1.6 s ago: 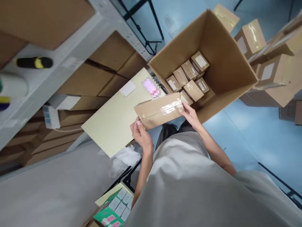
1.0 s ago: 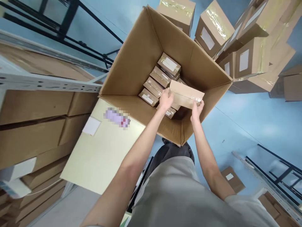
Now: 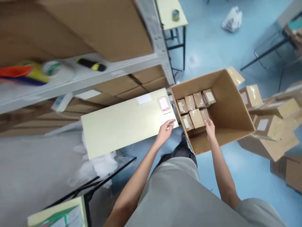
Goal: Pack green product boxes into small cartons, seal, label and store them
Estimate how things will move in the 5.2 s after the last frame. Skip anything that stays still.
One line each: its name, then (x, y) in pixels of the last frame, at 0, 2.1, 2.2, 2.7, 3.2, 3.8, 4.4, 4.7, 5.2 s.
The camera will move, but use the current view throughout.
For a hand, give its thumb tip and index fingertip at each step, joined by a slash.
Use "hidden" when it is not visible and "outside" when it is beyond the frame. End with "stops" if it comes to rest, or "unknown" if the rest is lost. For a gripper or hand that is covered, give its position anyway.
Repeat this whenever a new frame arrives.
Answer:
green product box with pink picture: hidden outside outside outside outside outside (54, 207) (61, 180) (49, 174)
right hand: (204, 119)/(205, 117) outside outside outside outside outside (74, 201)/(57, 185) (78, 174)/(69, 159) (69, 169)/(63, 153)

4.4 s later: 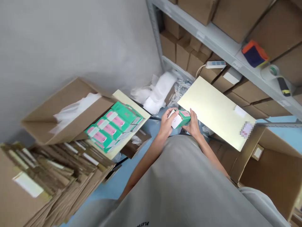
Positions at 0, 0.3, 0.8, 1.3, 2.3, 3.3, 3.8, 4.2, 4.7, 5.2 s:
green product box with pink picture: (181, 119) (200, 112) (203, 104) (202, 97) (205, 89) (207, 90) (208, 93) (204, 93) (204, 90) (208, 90)
left hand: (178, 111)/(176, 110) (203, 103)/(201, 100) (210, 89)/(208, 92) (206, 77)/(203, 82) (211, 77)/(208, 74) (211, 82)/(209, 76) (210, 78)/(209, 76) (209, 80)/(207, 81) (209, 79)/(205, 78) (209, 87)/(204, 89)
right hand: (180, 124)/(189, 109) (199, 115)/(206, 104) (202, 109)/(211, 101) (202, 103)/(203, 103) (199, 98)/(209, 95) (202, 97)/(211, 94) (212, 98)/(209, 98) (209, 99)/(205, 100) (198, 99)/(207, 94) (211, 93)/(210, 96)

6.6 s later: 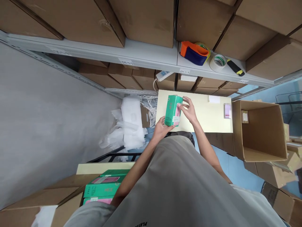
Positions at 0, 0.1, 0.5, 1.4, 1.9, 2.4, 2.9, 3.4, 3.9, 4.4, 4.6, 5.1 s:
green product box with pink picture: (173, 111) (173, 110) (178, 113) (171, 111) (173, 112) (172, 120) (177, 120) (176, 121) (178, 112) stops
left hand: (175, 126)/(168, 117) (175, 125)/(168, 116) (175, 125)/(171, 118) (161, 119)/(165, 118) (166, 116)/(170, 117) (173, 113)/(174, 115) (177, 121)/(171, 117) (175, 115)/(174, 112) (169, 113)/(178, 117) (168, 110)/(176, 114) (167, 108)/(178, 114) (174, 117)/(176, 116)
right hand: (178, 104)/(181, 96) (177, 103)/(181, 96) (183, 102)/(183, 99) (181, 102)/(181, 99) (174, 112)/(177, 104) (172, 129)/(169, 124) (181, 109)/(179, 115) (181, 115)/(179, 118) (185, 103)/(185, 104) (185, 103)/(183, 106) (183, 104)/(181, 107) (183, 105)/(183, 106)

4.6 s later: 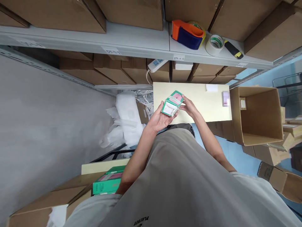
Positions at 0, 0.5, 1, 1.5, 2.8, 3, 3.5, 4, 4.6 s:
green product box with pink picture: (172, 104) (174, 103) (173, 102) (167, 106) (164, 92) stops
left hand: (164, 99)/(176, 105) (172, 108)/(174, 107) (175, 117)/(165, 101) (169, 117)/(163, 107) (152, 139)/(148, 135) (155, 171)/(151, 166) outside/(138, 226) outside outside
right hand: (181, 94)/(178, 98) (180, 95)/(180, 96) (184, 91)/(181, 90) (170, 100)/(171, 96) (160, 129)/(158, 125) (153, 152)/(151, 146) outside/(134, 217) outside outside

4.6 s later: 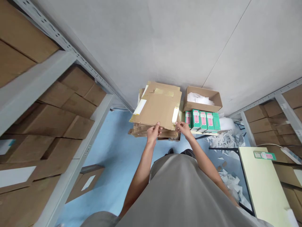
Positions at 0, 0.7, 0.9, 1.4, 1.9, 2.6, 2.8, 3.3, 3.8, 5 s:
foldable brown carton with white labels and old tape: (157, 106) (172, 110) (193, 113) (252, 150) (282, 180) (284, 181) (288, 184) (289, 197) (287, 202) outside
left hand: (160, 121)/(160, 128) (173, 131)/(171, 140) (191, 132)/(185, 139) (253, 150)/(245, 147) (288, 172)/(277, 167) (290, 167)/(278, 165) (290, 168)/(278, 166) (281, 174)/(277, 173) (278, 184)/(274, 181) (301, 195)/(291, 187)
right hand: (173, 121)/(177, 127) (192, 120)/(191, 119) (211, 129)/(208, 127) (261, 173)/(253, 171) (295, 209)/(301, 219) (279, 204)/(301, 223) (285, 208)/outside (296, 224)/outside outside/(297, 221) outside

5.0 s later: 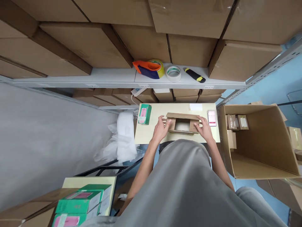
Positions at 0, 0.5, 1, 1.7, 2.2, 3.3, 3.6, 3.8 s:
foldable brown carton with white labels and old tape: (183, 124) (181, 125) (179, 126) (177, 119) (176, 123) (173, 129) stops
left hand: (170, 120)/(168, 118) (173, 119)/(165, 113) (164, 121)/(171, 122) (162, 113)/(167, 114) (167, 121)/(165, 119) (149, 82)/(153, 80) (141, 76)/(144, 73) (141, 82)/(143, 81)

